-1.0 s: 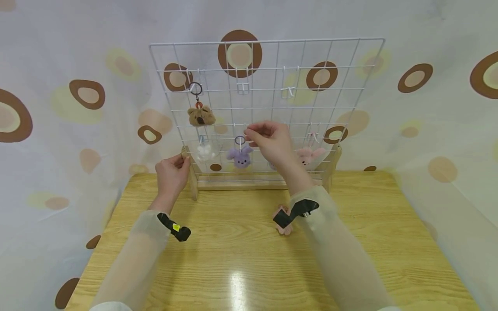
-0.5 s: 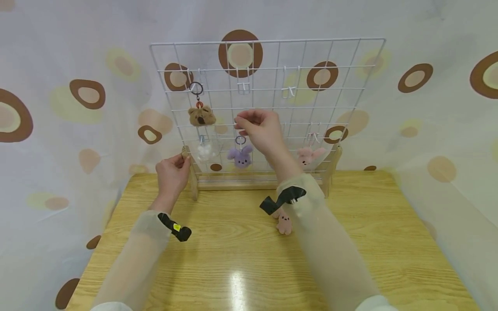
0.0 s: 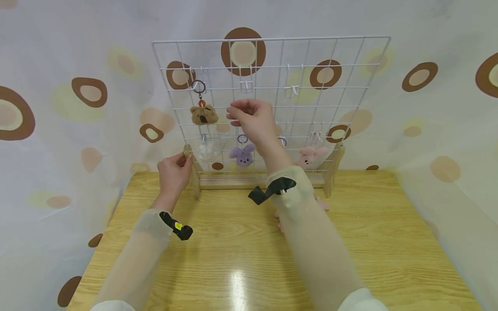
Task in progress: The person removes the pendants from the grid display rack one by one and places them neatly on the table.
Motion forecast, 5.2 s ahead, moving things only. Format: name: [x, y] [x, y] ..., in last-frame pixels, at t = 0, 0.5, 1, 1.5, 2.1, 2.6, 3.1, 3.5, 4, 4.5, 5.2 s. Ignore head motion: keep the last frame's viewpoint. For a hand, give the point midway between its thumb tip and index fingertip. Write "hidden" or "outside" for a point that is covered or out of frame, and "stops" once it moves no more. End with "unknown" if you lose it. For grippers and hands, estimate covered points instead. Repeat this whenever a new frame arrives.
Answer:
brown capybara plush keychain: [204, 114] [204, 114] [204, 114] [201, 114] [202, 117] [201, 118] [200, 124] [215, 140] [235, 155] [251, 170] [262, 189]
right hand: [236, 109] [230, 99] [213, 95] [210, 93] [210, 90] [208, 90] [206, 94] [219, 106] [237, 125] [252, 146] [264, 166]

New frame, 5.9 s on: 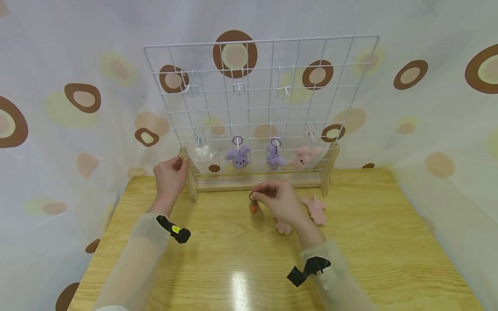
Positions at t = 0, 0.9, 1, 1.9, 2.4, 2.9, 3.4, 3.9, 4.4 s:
brown capybara plush keychain: [256, 210] [258, 229] [259, 227] [255, 229] [261, 225] [262, 219] stops
right hand: [258, 192] [259, 208] [259, 208] [259, 207] [262, 202] [258, 199] [258, 198] [271, 189] [296, 171]

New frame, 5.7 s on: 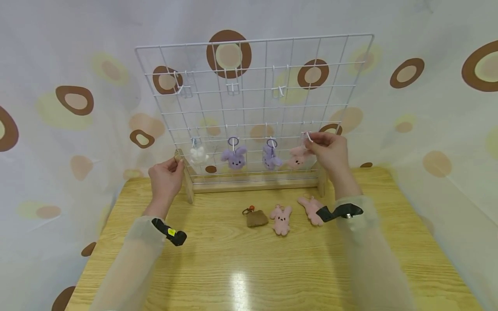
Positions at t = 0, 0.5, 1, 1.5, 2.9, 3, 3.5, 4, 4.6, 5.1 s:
pink bunny plush keychain: [298, 157] [294, 158] [295, 159] [302, 159] [305, 168] [304, 169] [297, 177] [292, 182] [276, 189] [259, 198]
right hand: [309, 140] [305, 141] [304, 140] [311, 140] [312, 145] [311, 147] [304, 154] [298, 160] [280, 172] [263, 179]

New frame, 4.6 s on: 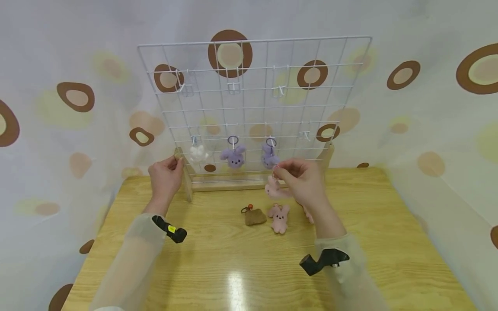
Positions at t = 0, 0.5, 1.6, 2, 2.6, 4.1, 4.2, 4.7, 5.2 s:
pink bunny plush keychain: [275, 187] [258, 196] [236, 213] [228, 216] [222, 220] [223, 214] [222, 214] [217, 216] [216, 217]
right hand: [279, 170] [263, 178] [236, 198] [229, 202] [225, 204] [224, 190] [222, 190] [215, 191] [216, 193]

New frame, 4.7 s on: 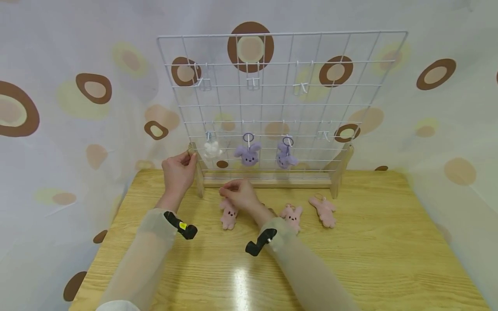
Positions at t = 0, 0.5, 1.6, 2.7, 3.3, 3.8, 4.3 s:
right hand: [227, 189] [228, 190] [260, 170] [291, 148] [301, 146] [297, 144] [296, 142]

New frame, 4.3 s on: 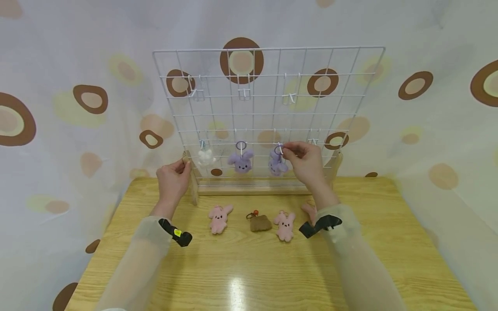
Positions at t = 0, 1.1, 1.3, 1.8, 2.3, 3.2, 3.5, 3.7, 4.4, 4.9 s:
purple bunny plush keychain: [278, 163] [278, 167] [279, 169] [281, 172] [286, 186] [302, 217] [309, 228] [309, 231] [322, 258] [334, 268]
right hand: [287, 149] [287, 151] [287, 151] [290, 154] [296, 166] [311, 204] [316, 214] [318, 219] [332, 243] [344, 254]

